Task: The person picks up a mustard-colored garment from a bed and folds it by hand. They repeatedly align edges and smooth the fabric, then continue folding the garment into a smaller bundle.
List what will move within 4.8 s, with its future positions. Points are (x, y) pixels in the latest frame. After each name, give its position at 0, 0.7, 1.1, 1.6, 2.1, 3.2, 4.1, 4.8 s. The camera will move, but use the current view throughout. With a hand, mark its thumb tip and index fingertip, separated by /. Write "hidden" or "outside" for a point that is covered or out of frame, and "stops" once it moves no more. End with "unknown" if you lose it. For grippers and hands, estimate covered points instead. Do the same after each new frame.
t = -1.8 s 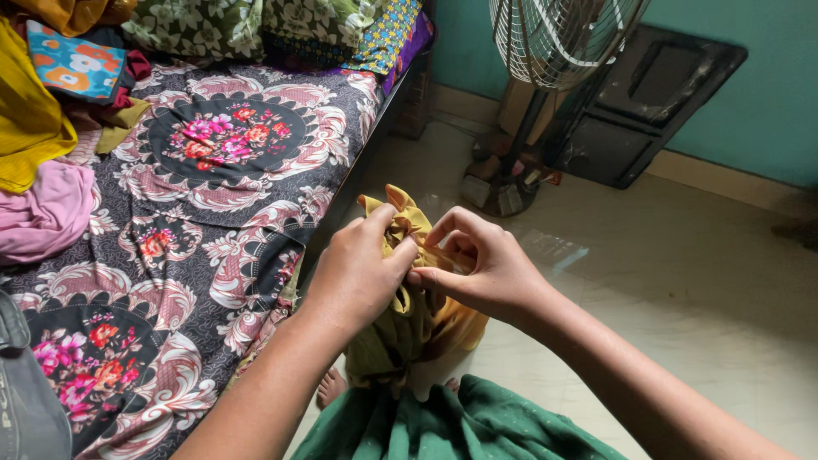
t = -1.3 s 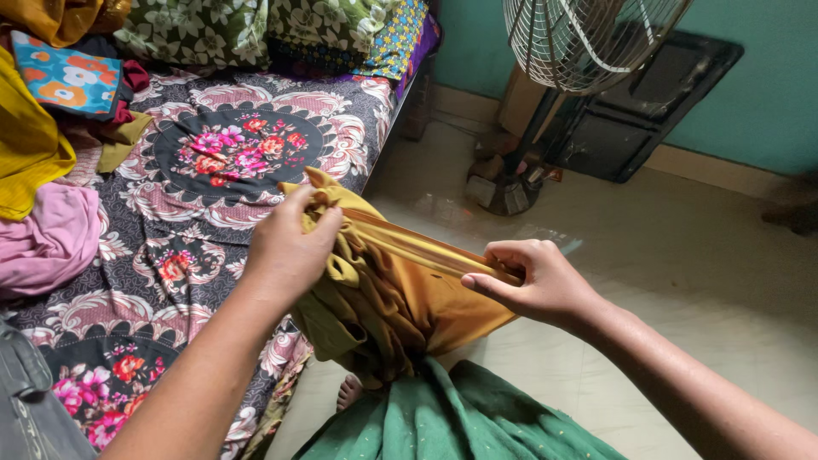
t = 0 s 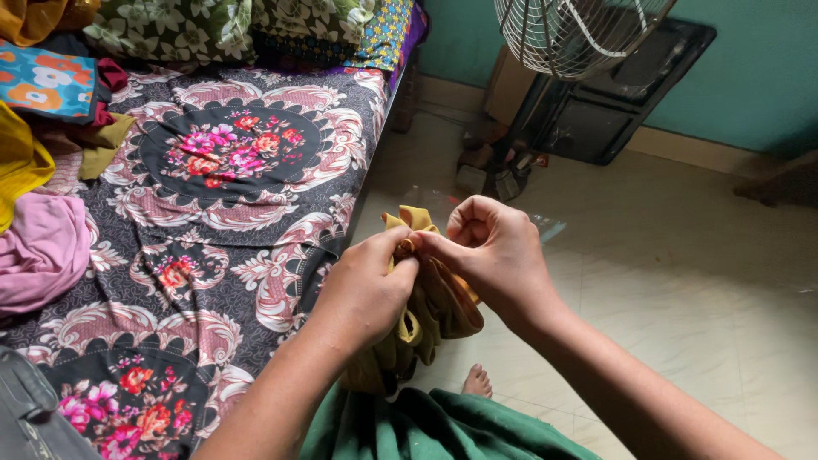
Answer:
mustard-colored garment: (419, 309) (405, 298) (449, 298) (499, 338) (487, 337) (372, 249) (444, 249) (466, 233)
left hand: (410, 257)/(411, 232) (350, 226)/(336, 228) (415, 230)/(385, 239) (510, 260)/(499, 222) (479, 270)/(473, 251) (314, 159)/(308, 169) (427, 178)/(420, 169) (418, 183)/(404, 176)
right hand: (420, 236)/(443, 246) (509, 279)/(545, 279) (524, 245)/(528, 246) (497, 221)/(506, 219) (465, 225)/(501, 234) (517, 198)/(499, 206) (481, 223)/(504, 219) (554, 192)/(552, 181)

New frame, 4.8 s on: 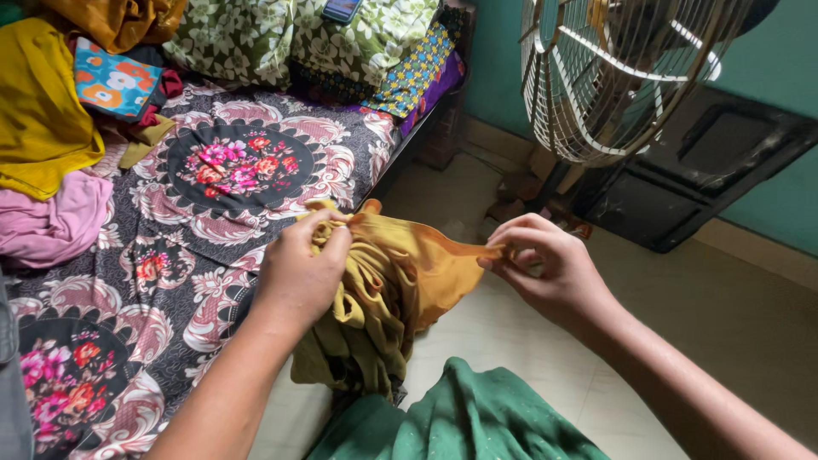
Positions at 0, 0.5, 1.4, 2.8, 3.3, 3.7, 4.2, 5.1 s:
mustard-colored garment: (381, 287) (417, 356) (401, 283) (353, 301) (396, 302) (423, 310) (430, 310) (413, 348)
left hand: (340, 230)/(340, 219) (453, 314)/(465, 298) (357, 260)/(349, 225) (351, 293)/(357, 285) (382, 311)/(395, 293) (410, 315)/(415, 291) (426, 308)/(423, 295) (393, 370)/(391, 360)
right hand: (485, 267)/(487, 255) (439, 349)/(413, 284) (426, 269)/(436, 248) (376, 326)/(369, 310) (411, 316)/(411, 315) (427, 307)/(423, 310) (432, 303)/(429, 303) (415, 337)/(388, 337)

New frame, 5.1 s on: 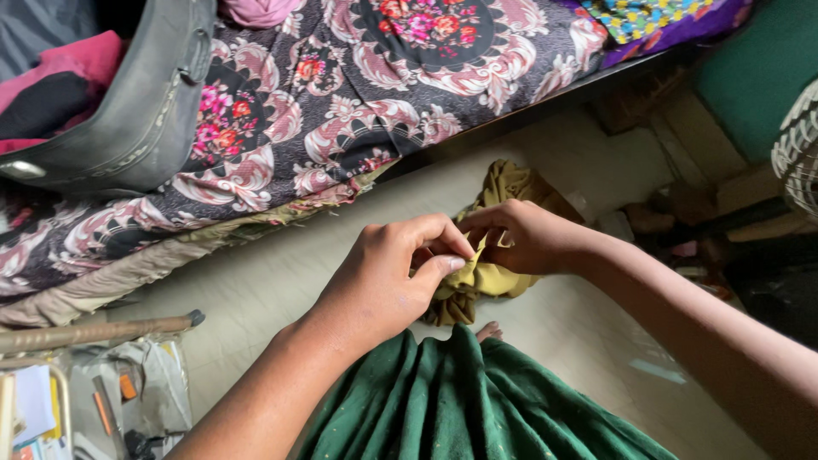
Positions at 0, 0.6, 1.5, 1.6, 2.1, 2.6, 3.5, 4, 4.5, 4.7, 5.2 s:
mustard-colored garment: (483, 262) (474, 253) (451, 228) (451, 218) (446, 198) (473, 174) (458, 179) (453, 216) (465, 219) stops
left hand: (461, 261)/(463, 253) (397, 252)/(400, 244) (324, 164)/(327, 159) (329, 155)/(331, 151) (353, 123)/(361, 120) (466, 193)/(486, 173) (424, 189)/(424, 183) (405, 188)/(402, 184) (404, 170)/(399, 172) (405, 168)/(400, 168) (383, 176)/(373, 184)
right hand: (487, 259)/(463, 244) (491, 282)/(471, 248) (500, 236)/(506, 217) (500, 231)/(510, 214) (489, 210)/(493, 202) (471, 203)/(475, 193) (474, 230)/(461, 211) (490, 243)/(480, 225) (514, 236)/(511, 221) (518, 237)/(518, 221) (533, 221)/(531, 213)

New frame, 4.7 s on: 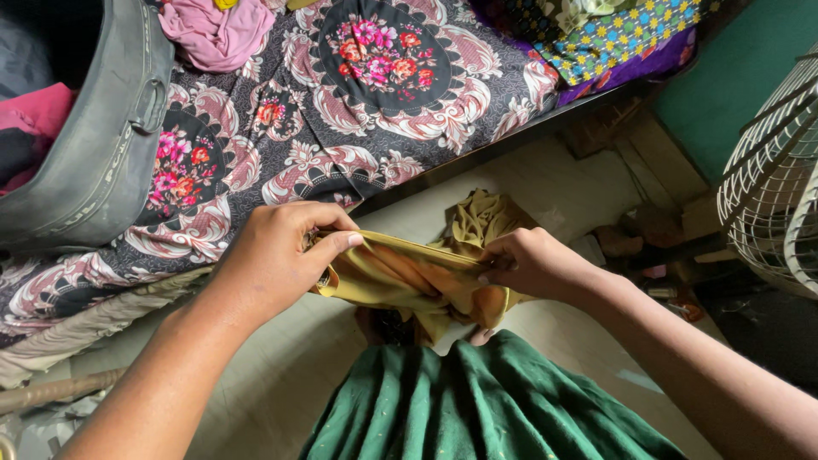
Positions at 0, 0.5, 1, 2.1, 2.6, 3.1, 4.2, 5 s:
mustard-colored garment: (426, 275) (424, 276) (410, 260) (407, 245) (406, 241) (407, 253) (402, 261) (404, 240)
left hand: (356, 236)/(352, 232) (336, 239)/(328, 245) (309, 210)/(315, 219) (410, 223)/(418, 217) (393, 221)/(399, 213) (366, 215)/(367, 209) (316, 213)/(313, 210) (377, 184)/(352, 191)
right hand: (484, 283)/(483, 265) (497, 266)/(495, 256) (481, 247)/(493, 253) (413, 233)/(428, 232) (422, 254)/(429, 242) (443, 262)/(442, 246) (470, 257)/(473, 240) (437, 243)/(447, 237)

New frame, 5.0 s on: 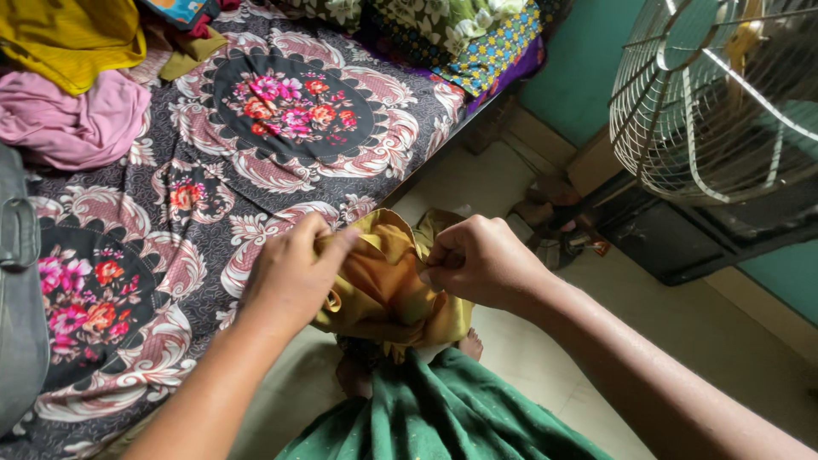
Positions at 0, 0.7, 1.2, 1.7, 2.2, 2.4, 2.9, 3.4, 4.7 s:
mustard-colored garment: (394, 284) (405, 312) (406, 302) (384, 308) (395, 308) (394, 310) (386, 309) (376, 311) (396, 301)
left hand: (347, 236)/(320, 250) (399, 281)/(390, 277) (390, 272)/(388, 269) (347, 261)/(338, 264) (344, 265)/(335, 269) (335, 270)/(325, 269) (301, 275)/(293, 274) (268, 273)/(259, 282) (367, 286)/(370, 270)
right hand: (430, 277)/(436, 268) (412, 292)/(421, 285) (419, 302)/(416, 283) (417, 297)/(402, 284) (428, 291)/(414, 273) (423, 292)/(416, 272) (433, 281)/(423, 269) (429, 275)/(425, 269) (392, 287)/(376, 275)

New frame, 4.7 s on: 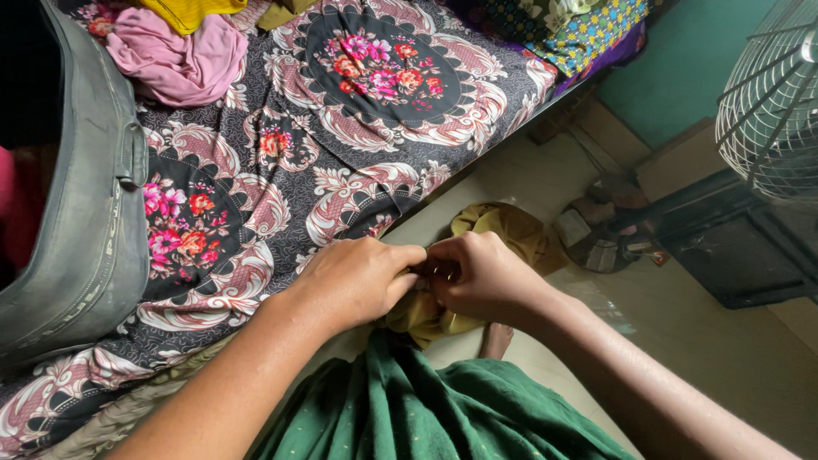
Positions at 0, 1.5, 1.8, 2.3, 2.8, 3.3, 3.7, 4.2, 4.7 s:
mustard-colored garment: (441, 300) (428, 317) (420, 310) (421, 295) (426, 295) (421, 300) (425, 294) (418, 283) (403, 297)
left hand: (415, 280)/(418, 264) (371, 293)/(362, 286) (344, 275)/(333, 285) (358, 253)/(332, 269) (415, 264)/(399, 248) (420, 266)/(422, 254) (422, 260)/(422, 255) (400, 240)/(396, 233) (360, 230)/(352, 223)
right hand: (440, 286)/(424, 270) (483, 293)/(478, 275) (483, 284)/(481, 271) (488, 272)/(486, 265) (449, 275)/(446, 268) (443, 277)/(439, 268) (451, 281)/(438, 274) (464, 288)/(465, 277) (485, 295)/(481, 281)

